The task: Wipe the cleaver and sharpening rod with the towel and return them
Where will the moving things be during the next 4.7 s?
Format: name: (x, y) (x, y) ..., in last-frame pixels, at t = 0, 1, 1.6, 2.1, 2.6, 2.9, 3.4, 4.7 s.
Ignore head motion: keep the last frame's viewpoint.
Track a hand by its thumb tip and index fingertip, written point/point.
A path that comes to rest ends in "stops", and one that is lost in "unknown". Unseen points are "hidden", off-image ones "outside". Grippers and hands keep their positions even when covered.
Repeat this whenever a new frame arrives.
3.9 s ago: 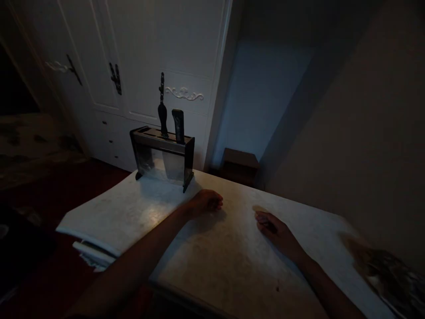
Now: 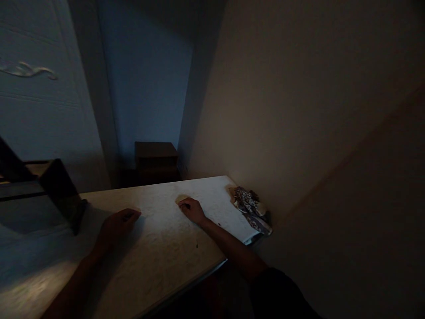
steel cleaver with black handle: (27, 179) (27, 179) (27, 179) (27, 179) (27, 179) (27, 179) (21, 198) outside
patterned towel: (252, 208) (252, 208) (249, 208) (225, 210) (166, 221) (161, 222) stops
left hand: (140, 214)/(139, 215) (135, 214)/(131, 219) (135, 216)/(131, 223) (134, 226)/(135, 228) (96, 240)/(100, 242) outside (5, 158)/outside unknown
right hand: (181, 207)/(177, 207) (200, 200)/(196, 195) (234, 200)/(237, 195) (206, 212)/(209, 202) (144, 230)/(144, 214) (138, 234)/(136, 216) (142, 236)/(136, 219) (144, 238)/(136, 221)

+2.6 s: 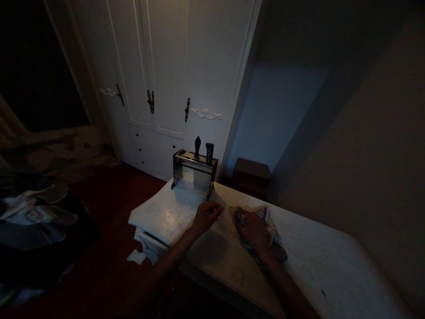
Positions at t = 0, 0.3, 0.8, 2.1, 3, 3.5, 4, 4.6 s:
steel cleaver with black handle: (206, 169) (206, 169) (205, 171) (218, 125) (260, 206) (265, 211) (270, 210) (268, 205)
patterned towel: (259, 229) (255, 226) (257, 228) (258, 227) (264, 238) (269, 244) stops
left hand: (223, 208)/(222, 210) (208, 164)/(205, 161) (211, 152)/(205, 144) (222, 86)/(211, 76) (243, 204)/(233, 198) (249, 228)/(242, 212) (249, 233)/(251, 219) (250, 230)/(250, 220)
right hand: (240, 223)/(242, 212) (235, 223)/(237, 209) (237, 226)/(237, 211) (239, 229)/(237, 213) (284, 218)/(267, 216) (285, 218)/(271, 217) unknown

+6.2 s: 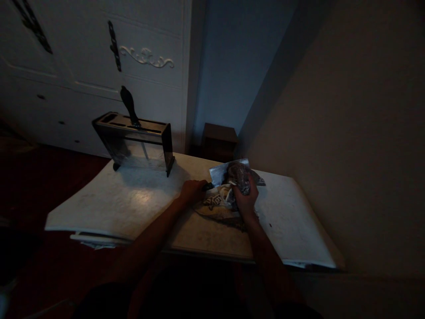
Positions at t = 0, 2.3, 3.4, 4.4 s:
patterned towel: (227, 196) (235, 198) (237, 197) (232, 193)
right hand: (234, 185)/(244, 173) (259, 176)/(253, 175) (264, 178)/(262, 176) (233, 183)/(234, 171)

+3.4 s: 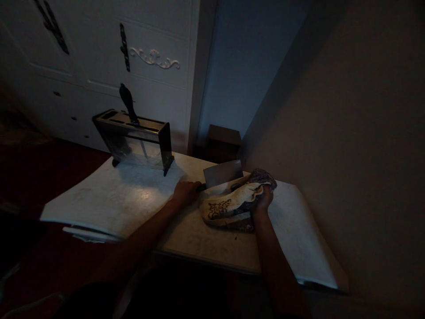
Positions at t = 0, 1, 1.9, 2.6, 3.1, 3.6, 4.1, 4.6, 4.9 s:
steel cleaver with black handle: (218, 175) (215, 181) (224, 174) (215, 162) (225, 166) (212, 162) (210, 163) (230, 173) (236, 174)
patterned towel: (234, 201) (228, 197) (242, 197) (228, 200) (225, 200) (228, 198) (228, 198) (223, 201) (224, 201)
left hand: (199, 191)/(198, 188) (206, 196)/(206, 192) (210, 196)/(207, 194) (206, 181)/(204, 191) (211, 186)/(209, 198) (200, 176)/(198, 190) (201, 176)/(196, 189) (212, 202)/(208, 201) (213, 206)/(209, 205)
right hand: (263, 183)/(261, 181) (229, 186)/(231, 175) (254, 182)/(257, 179) (229, 191)/(233, 181) (218, 189)/(223, 183) (232, 184)/(238, 181) (237, 186)/(242, 182) (227, 194)/(230, 183) (225, 192)/(227, 185)

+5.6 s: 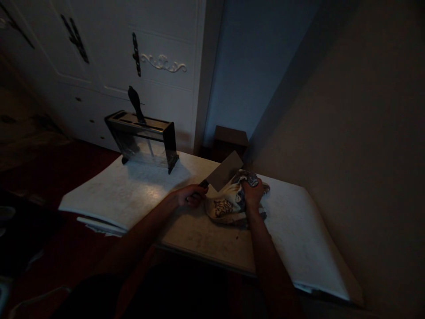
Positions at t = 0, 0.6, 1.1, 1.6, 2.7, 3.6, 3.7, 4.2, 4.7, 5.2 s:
steel cleaver with black handle: (221, 175) (221, 181) (222, 187) (224, 185) (226, 176) (211, 154) (210, 152) (212, 154) (224, 153) (227, 159)
patterned towel: (232, 201) (232, 200) (236, 198) (241, 198) hidden (226, 218) (226, 218) (218, 214) (210, 222) (208, 231)
left hand: (206, 196)/(201, 192) (207, 195)/(197, 197) (209, 198)/(201, 199) (204, 198)/(199, 198) (204, 191)/(207, 193) (199, 173)/(206, 182) (198, 172)/(207, 180) (203, 175)/(208, 179) (214, 183)/(216, 181) (217, 188)/(216, 177)
right hand: (244, 180)/(249, 179) (243, 183)/(250, 179) (246, 183)/(251, 179) (264, 182)/(267, 182) unknown

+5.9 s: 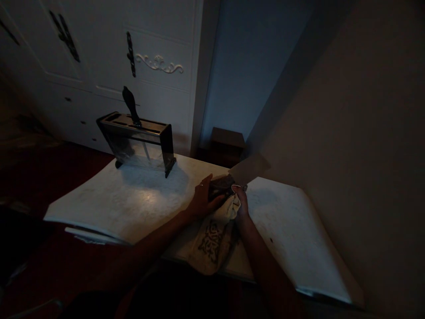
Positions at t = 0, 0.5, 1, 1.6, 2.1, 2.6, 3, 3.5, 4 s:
steel cleaver with black handle: (242, 174) (242, 170) (238, 169) (238, 171) (236, 169) (235, 172) (235, 178) (231, 179) (226, 180)
left hand: (222, 197)/(213, 175) (219, 200)/(220, 188) (219, 206)/(229, 194) (218, 198)/(223, 182) (218, 201)/(218, 192) (215, 202)/(213, 194) (211, 199)/(214, 190) (213, 199)/(214, 188) (215, 197)/(213, 186)
right hand: (233, 187)/(232, 185) (230, 188)/(233, 187) (227, 188)/(231, 186) (228, 188)/(230, 185) (223, 189)/(228, 186) (225, 189)/(227, 187) (233, 186)/(233, 189) stops

